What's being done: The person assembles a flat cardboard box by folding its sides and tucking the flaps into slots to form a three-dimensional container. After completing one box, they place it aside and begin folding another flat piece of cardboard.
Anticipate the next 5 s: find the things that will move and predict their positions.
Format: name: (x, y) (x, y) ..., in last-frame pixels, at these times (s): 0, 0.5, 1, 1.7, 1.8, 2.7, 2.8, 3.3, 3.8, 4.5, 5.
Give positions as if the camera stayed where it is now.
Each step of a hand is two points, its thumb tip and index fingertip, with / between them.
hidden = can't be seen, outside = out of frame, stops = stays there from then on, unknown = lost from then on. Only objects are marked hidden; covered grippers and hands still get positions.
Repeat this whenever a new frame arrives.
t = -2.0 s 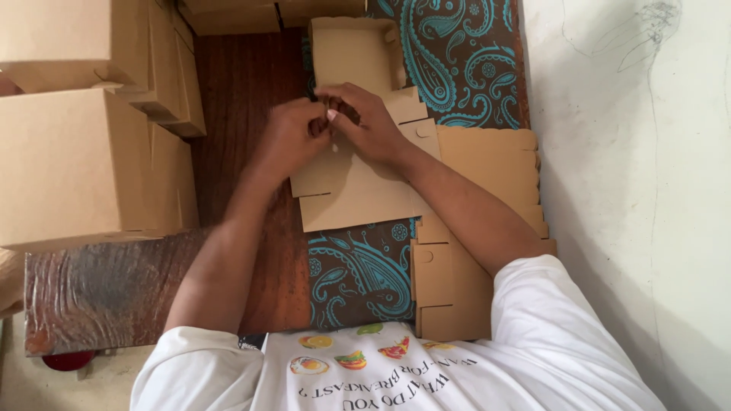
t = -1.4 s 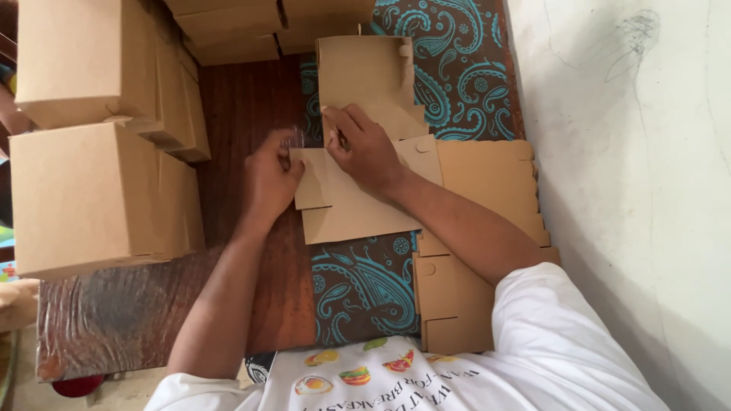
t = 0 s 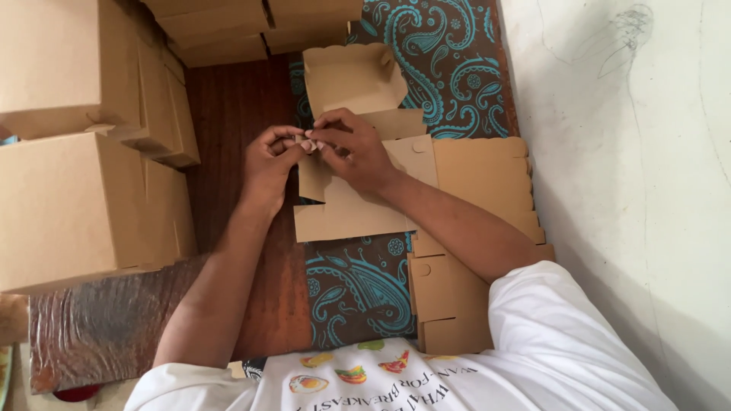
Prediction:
right hand: (318, 139)/(310, 137) (318, 140)/(309, 135) (318, 142)/(309, 129) (307, 153)/(310, 135) (309, 151)/(310, 139) (313, 145)/(312, 143) (319, 139)/(313, 136) (317, 138)/(310, 133) (314, 149)/(312, 145) (314, 150)/(313, 148) (312, 156)/(312, 155)

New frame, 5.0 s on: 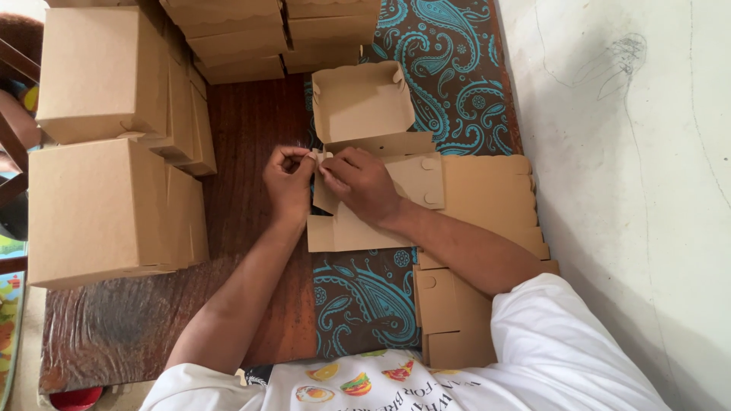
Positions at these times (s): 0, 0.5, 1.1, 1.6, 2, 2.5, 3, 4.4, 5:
left hand: (310, 156)/(307, 152) (315, 153)/(313, 151) (321, 155)/(320, 153) (326, 155)/(324, 156) (323, 154)/(322, 160) (331, 156)/(325, 155) (386, 171)/(378, 162) (399, 202)/(406, 152) (399, 202)/(411, 153)
right hand: (324, 167)/(324, 166) (334, 159)/(327, 147) (334, 164)/(329, 148) (332, 167)/(328, 153) (336, 173)/(335, 167) (410, 125)/(417, 113) (413, 148)/(425, 133) (406, 161)/(412, 147) (430, 144)/(432, 126)

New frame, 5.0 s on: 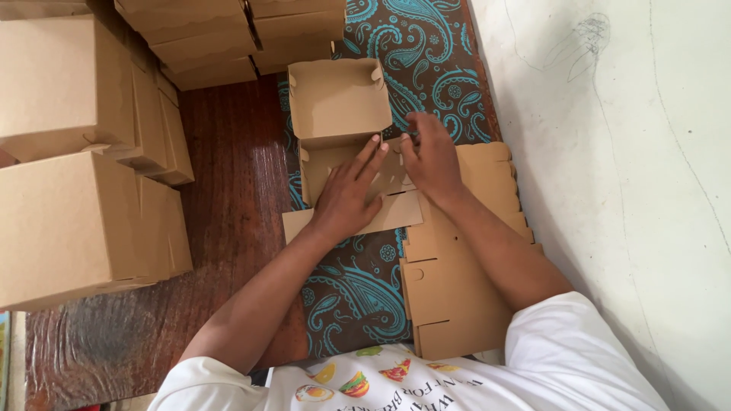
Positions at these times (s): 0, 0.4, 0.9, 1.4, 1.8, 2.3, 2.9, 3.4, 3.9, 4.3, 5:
left hand: (379, 195)/(387, 145) (378, 195)/(386, 146) (380, 197)/(384, 145) (381, 199)/(386, 145) (384, 202)/(390, 147) (385, 204)/(387, 156) (386, 205)/(389, 156) (389, 194)/(387, 150) (392, 198)/(389, 156) (394, 200)/(390, 162) (385, 191)/(382, 152)
right hand: (406, 135)/(407, 117) (397, 145)/(397, 128) (390, 145)/(390, 128) (391, 148)/(390, 131) (390, 147)/(394, 125) (394, 142)/(393, 130) (391, 142)/(393, 131) (391, 141)/(392, 135) (383, 141)/(386, 138) (386, 142)/(388, 135) (413, 231)/(412, 207)

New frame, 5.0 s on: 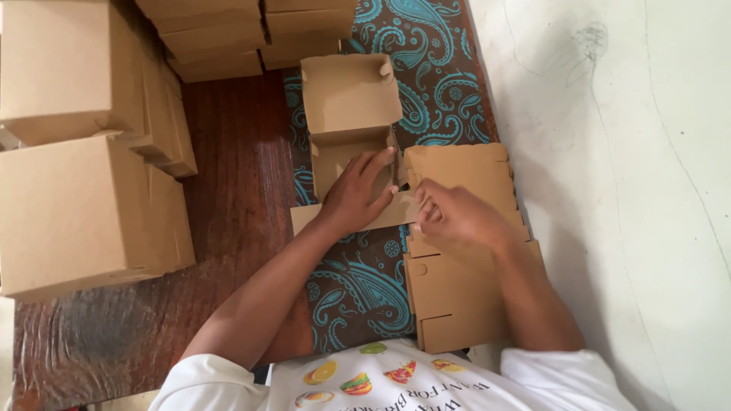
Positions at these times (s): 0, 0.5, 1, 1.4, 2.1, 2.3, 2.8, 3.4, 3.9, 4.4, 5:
left hand: (393, 187)/(392, 150) (390, 192)/(384, 153) (375, 171)/(380, 149) (381, 167)/(378, 152) (395, 185)/(398, 158) (397, 185)/(398, 160) (394, 186)/(396, 160) (401, 183)/(405, 169) (400, 184)/(405, 169) (400, 184)/(405, 172) (397, 185)/(406, 164)
right hand: (421, 227)/(420, 204) (410, 234)/(419, 195) (377, 226)/(373, 220) (391, 180)/(396, 171) (400, 169)/(402, 161) (406, 167)/(406, 158) (406, 175)/(406, 156) (405, 178)/(409, 162) (414, 169)/(413, 164) (417, 175)/(415, 159) (401, 173)/(405, 164)

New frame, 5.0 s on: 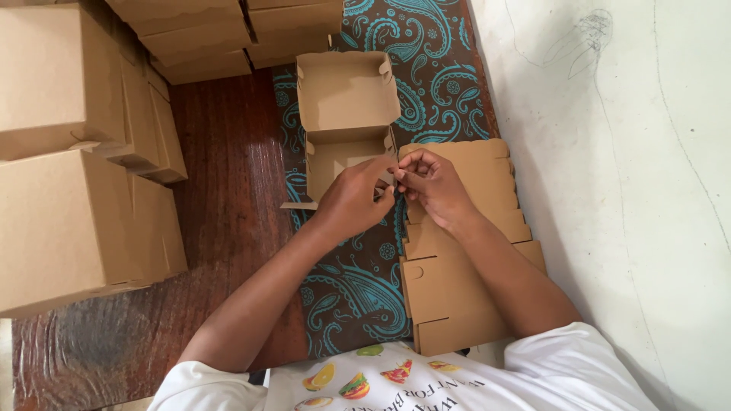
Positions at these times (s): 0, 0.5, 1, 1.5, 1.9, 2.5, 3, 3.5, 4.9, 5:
brown cardboard box with scalloped lid: (348, 129) (355, 121) (374, 116) (405, 142) (410, 131) (428, 153) (441, 171) (442, 171) stops
left hand: (387, 189)/(397, 166) (334, 161)/(312, 156) (344, 179)/(333, 193) (354, 173)/(344, 186) (363, 170)/(364, 177) (375, 176)/(376, 179) (383, 188)/(381, 188) (386, 187)/(389, 189) (385, 190)/(382, 191) (386, 189)/(382, 188)
right hand: (394, 174)/(399, 165) (415, 167)/(415, 150) (405, 179)/(400, 168) (380, 200)/(384, 206) (396, 186)/(392, 169) (387, 198)/(382, 186) (386, 197)/(389, 182) stops

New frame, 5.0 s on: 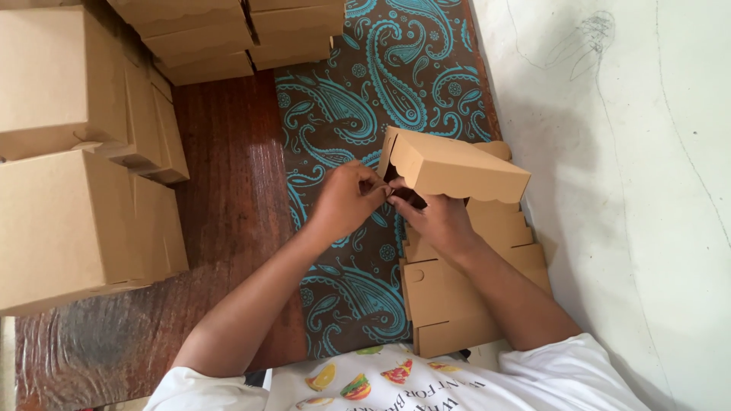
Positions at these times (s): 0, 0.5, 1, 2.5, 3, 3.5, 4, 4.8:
brown cardboard box with scalloped lid: (447, 176) (451, 178) (456, 183) (364, 131) (363, 138) (363, 178) (357, 171) (358, 173)
left hand: (386, 190)/(382, 189) (385, 185)/(382, 186) (397, 195)/(392, 190) (322, 129)/(313, 141) (327, 146)/(317, 119) (309, 180)/(311, 149) (329, 211)/(320, 154) (316, 205)/(331, 168)
right hand: (391, 196)/(393, 179) (393, 196)/(398, 176) (393, 192)/(397, 176) (416, 156)/(418, 125) (420, 150)/(416, 124) (415, 167)/(408, 144) (397, 192)/(393, 152) (399, 201)/(393, 163)

